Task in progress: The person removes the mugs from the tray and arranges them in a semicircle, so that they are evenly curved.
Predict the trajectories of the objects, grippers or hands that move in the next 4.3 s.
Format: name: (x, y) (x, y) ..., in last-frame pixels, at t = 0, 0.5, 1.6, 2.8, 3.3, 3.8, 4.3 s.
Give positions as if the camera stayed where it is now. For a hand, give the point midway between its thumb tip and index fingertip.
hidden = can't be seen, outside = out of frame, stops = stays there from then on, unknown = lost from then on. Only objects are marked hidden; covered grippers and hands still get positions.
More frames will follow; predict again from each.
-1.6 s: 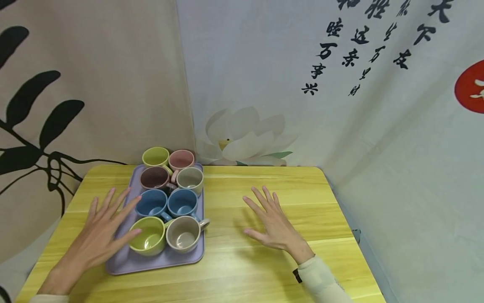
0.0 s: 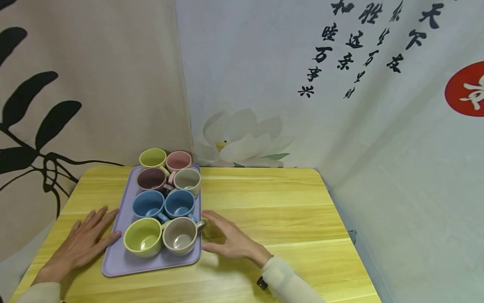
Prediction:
beige mug: (180, 236) (180, 236) (181, 238) (205, 242) (232, 227) (255, 212) (279, 203)
right hand: (198, 228) (196, 231) (194, 243) (219, 248) (243, 236) (261, 223) (282, 216)

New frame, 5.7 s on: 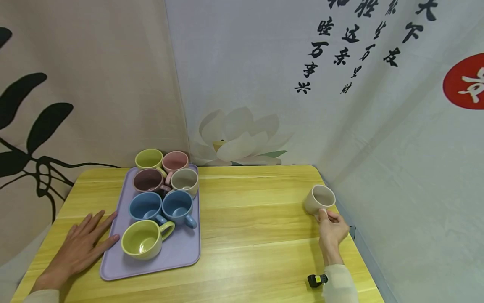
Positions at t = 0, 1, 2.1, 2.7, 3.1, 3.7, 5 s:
beige mug: (320, 199) (330, 202) stops
right hand: (318, 210) (319, 211) (326, 206) (284, 194) (249, 197) (204, 216) (184, 219)

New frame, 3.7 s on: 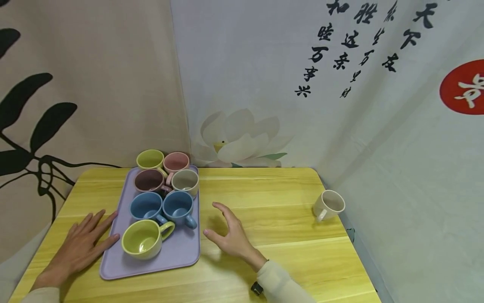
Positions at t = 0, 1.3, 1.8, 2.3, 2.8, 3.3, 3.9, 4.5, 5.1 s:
blue mug: (178, 206) (178, 207) (181, 208) (186, 208) (197, 204) (217, 195) (246, 186) (265, 182) (284, 180)
right hand: (204, 216) (184, 220) (188, 220) (193, 220) (203, 217) (221, 208) (247, 198) (264, 193) (280, 190)

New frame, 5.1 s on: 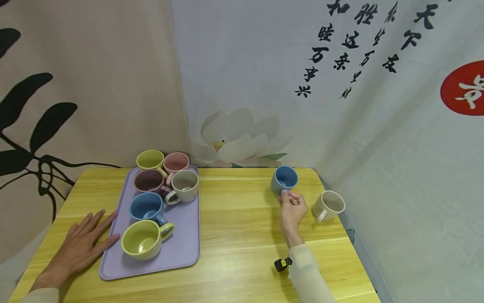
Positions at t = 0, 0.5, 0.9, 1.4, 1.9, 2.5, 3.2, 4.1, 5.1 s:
blue mug: (284, 180) (297, 180) (303, 180) (309, 183) (311, 185) stops
right hand: (280, 191) (291, 190) (297, 191) (300, 192) (301, 193) (304, 193) (305, 193) (303, 197) (220, 199)

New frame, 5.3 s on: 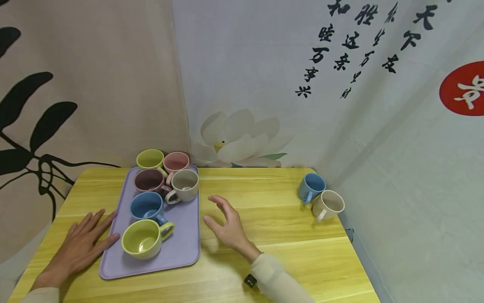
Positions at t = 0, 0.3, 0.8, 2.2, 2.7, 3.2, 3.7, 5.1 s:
yellow-green mug: (141, 239) (141, 239) (141, 239) (142, 244) (144, 247) (161, 247) (186, 240) (254, 196)
right hand: (203, 206) (182, 219) (166, 230) (159, 246) (162, 249) (178, 249) (201, 245) (258, 208)

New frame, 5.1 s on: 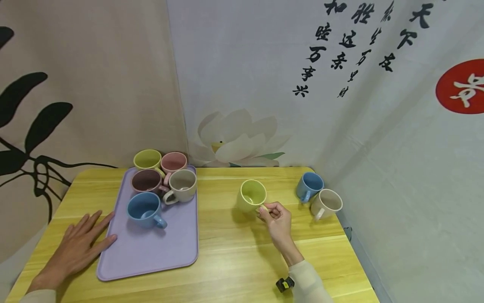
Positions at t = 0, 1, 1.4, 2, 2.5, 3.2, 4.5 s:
yellow-green mug: (252, 195) (281, 177) (285, 174) (289, 174) stops
right hand: (256, 208) (278, 186) (282, 183) (285, 182) (286, 182) (286, 183) (231, 193)

